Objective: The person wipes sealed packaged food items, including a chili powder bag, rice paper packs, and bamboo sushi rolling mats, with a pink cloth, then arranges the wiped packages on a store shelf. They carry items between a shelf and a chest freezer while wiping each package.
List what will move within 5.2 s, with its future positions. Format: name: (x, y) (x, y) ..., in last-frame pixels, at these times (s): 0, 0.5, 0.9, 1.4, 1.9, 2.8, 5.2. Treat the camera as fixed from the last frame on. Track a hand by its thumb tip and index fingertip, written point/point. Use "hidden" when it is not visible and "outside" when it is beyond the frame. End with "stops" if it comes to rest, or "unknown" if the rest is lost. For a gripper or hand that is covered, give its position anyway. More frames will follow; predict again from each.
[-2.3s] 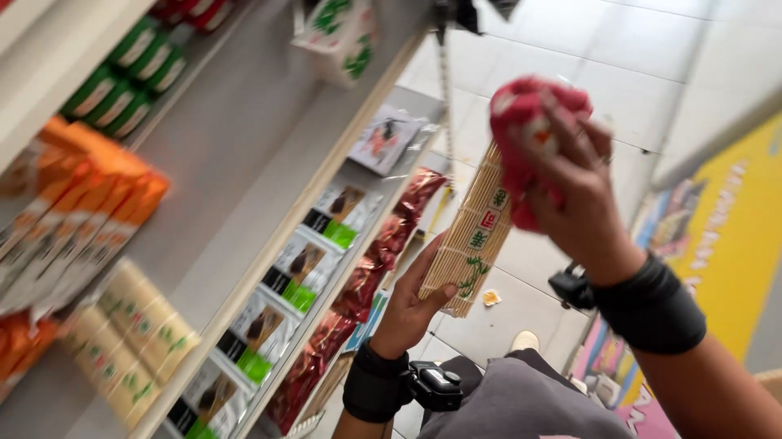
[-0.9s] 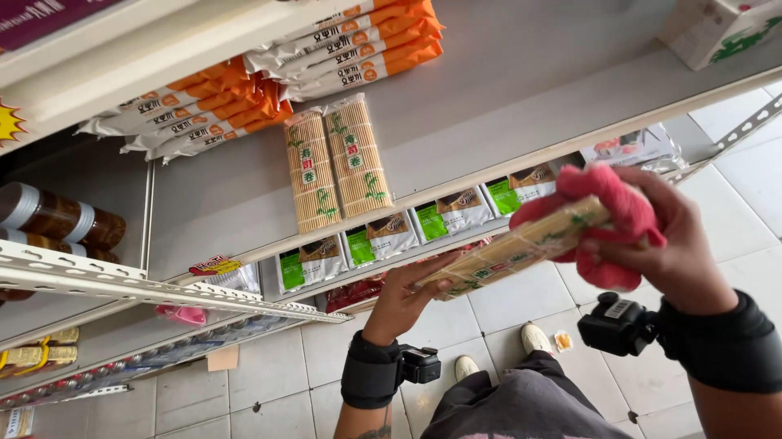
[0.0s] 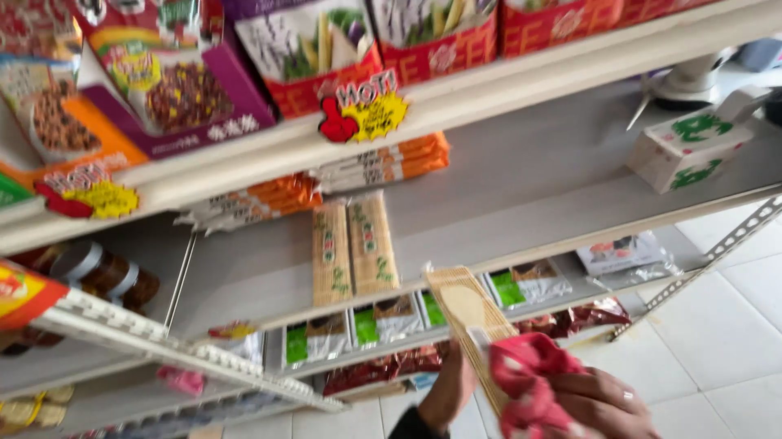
pink floral cloth: (533, 384) (492, 346) (499, 326) (612, 355) (632, 324) (612, 351) hidden
packaged bamboo sushi mat: (470, 329) (478, 307) (479, 324) (430, 211) (429, 240) (410, 230) hidden
left hand: (452, 334)/(476, 306) (450, 324)/(493, 305) (471, 325)/(484, 294) (452, 230)/(436, 210) (447, 301)/(435, 279) (438, 282)/(433, 264) outside
right hand: (554, 417)/(564, 384) (503, 394)/(479, 356) (501, 363)/(491, 318) (617, 370)/(621, 337) (633, 334)/(641, 308) (606, 362)/(612, 327) unknown

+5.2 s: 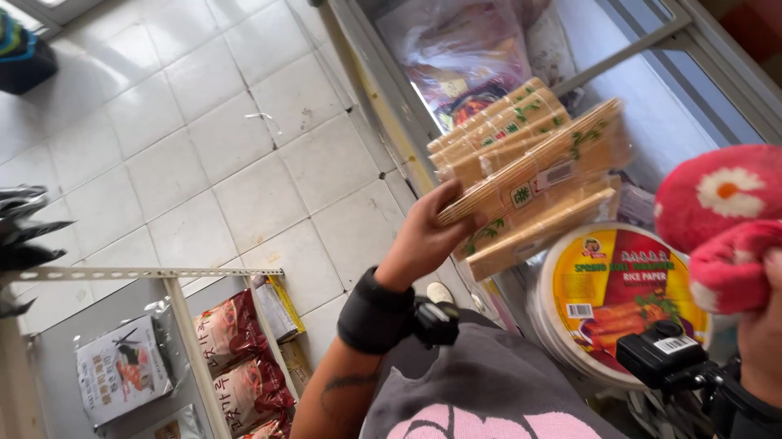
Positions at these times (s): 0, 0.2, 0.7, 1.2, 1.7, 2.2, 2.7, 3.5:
pink floral cloth: (723, 226) (543, 184) (208, 379) outside outside outside outside outside
packaged bamboo sushi mat with barcode: (538, 177) (483, 183) outside outside outside outside outside outside
left hand: (484, 219)/(479, 183) (433, 270)/(418, 209) outside outside outside outside outside outside
right hand: (750, 245)/(726, 243) (521, 244)/(518, 202) (242, 389)/(179, 404) outside outside outside outside outside

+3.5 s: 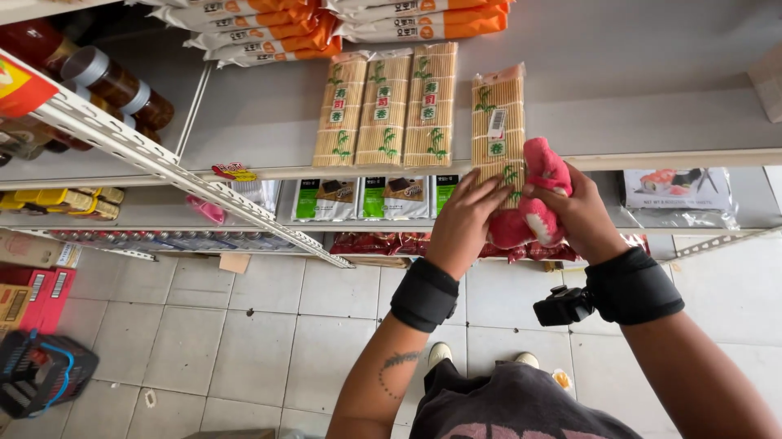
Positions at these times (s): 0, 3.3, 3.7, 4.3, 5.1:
pink floral cloth: (533, 201) outside outside outside outside
right hand: (531, 190)/(534, 165) outside outside outside outside

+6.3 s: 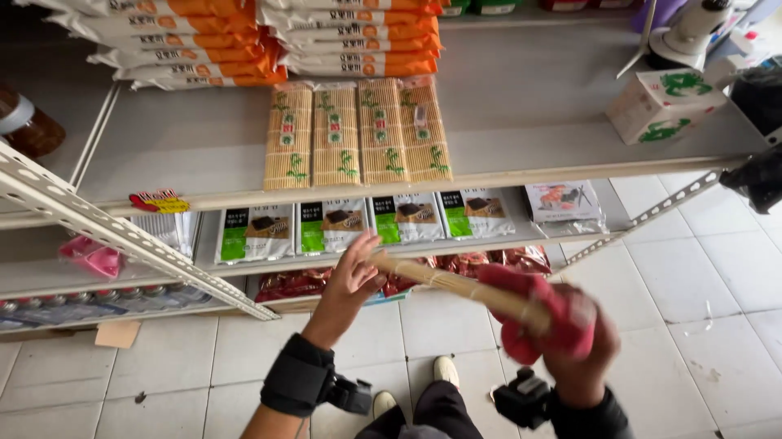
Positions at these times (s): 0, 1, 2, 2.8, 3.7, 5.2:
pink floral cloth: (544, 315) (478, 245) (512, 241) (489, 202) (678, 418) outside
packaged bamboo sushi mat: (458, 287) (443, 296) (492, 149) (460, 126) stops
left hand: (384, 285)/(381, 245) (420, 249)/(461, 245) (466, 219)/(463, 201) (443, 219)/(453, 174) (591, 326)/(615, 305) outside
right hand: (530, 313)/(557, 288) (442, 278)/(464, 211) (522, 212)/(521, 202) (488, 170)/(489, 163) (733, 398)/(732, 388) outside

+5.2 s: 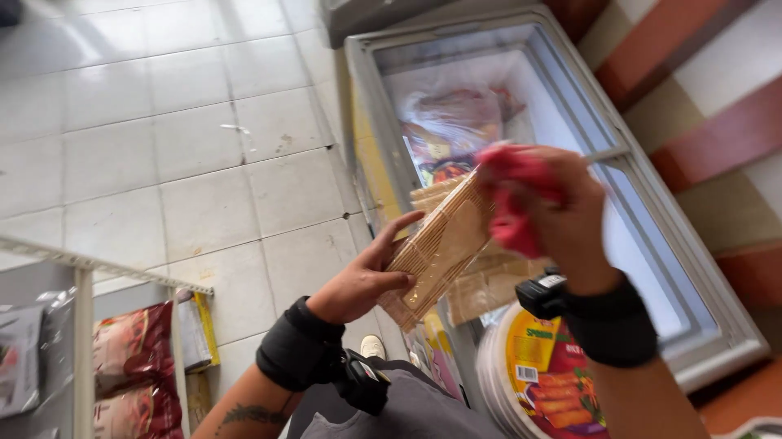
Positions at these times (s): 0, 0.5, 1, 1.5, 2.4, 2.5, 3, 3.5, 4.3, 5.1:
pink floral cloth: (519, 195) (224, 247) outside outside outside outside outside outside outside outside
packaged bamboo sushi mat with paddle: (442, 248) (241, 262) outside outside outside outside outside outside outside outside
left hand: (408, 283)/(423, 222) (219, 351)/(210, 264) outside outside outside outside outside outside outside outside
right hand: (513, 195)/(528, 168) (241, 258)/(183, 230) outside outside outside outside outside outside outside outside

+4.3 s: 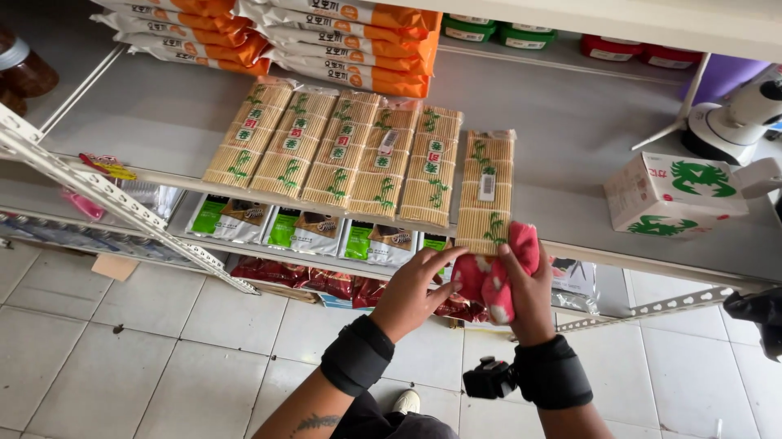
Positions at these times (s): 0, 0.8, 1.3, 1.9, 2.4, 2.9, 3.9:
pink floral cloth: (495, 274) (516, 297) (525, 301) (564, 435) outside hidden hidden
packaged bamboo sushi mat with paddle: (486, 191) (479, 174) stops
left hand: (461, 284)/(463, 245) (469, 265)/(469, 228) (458, 252)/(487, 223) (490, 294)/(515, 244) outside outside outside
right hand: (505, 249)/(509, 231) (502, 283)/(515, 238) (520, 293)/(543, 252) (568, 421)/(632, 420) outside unknown

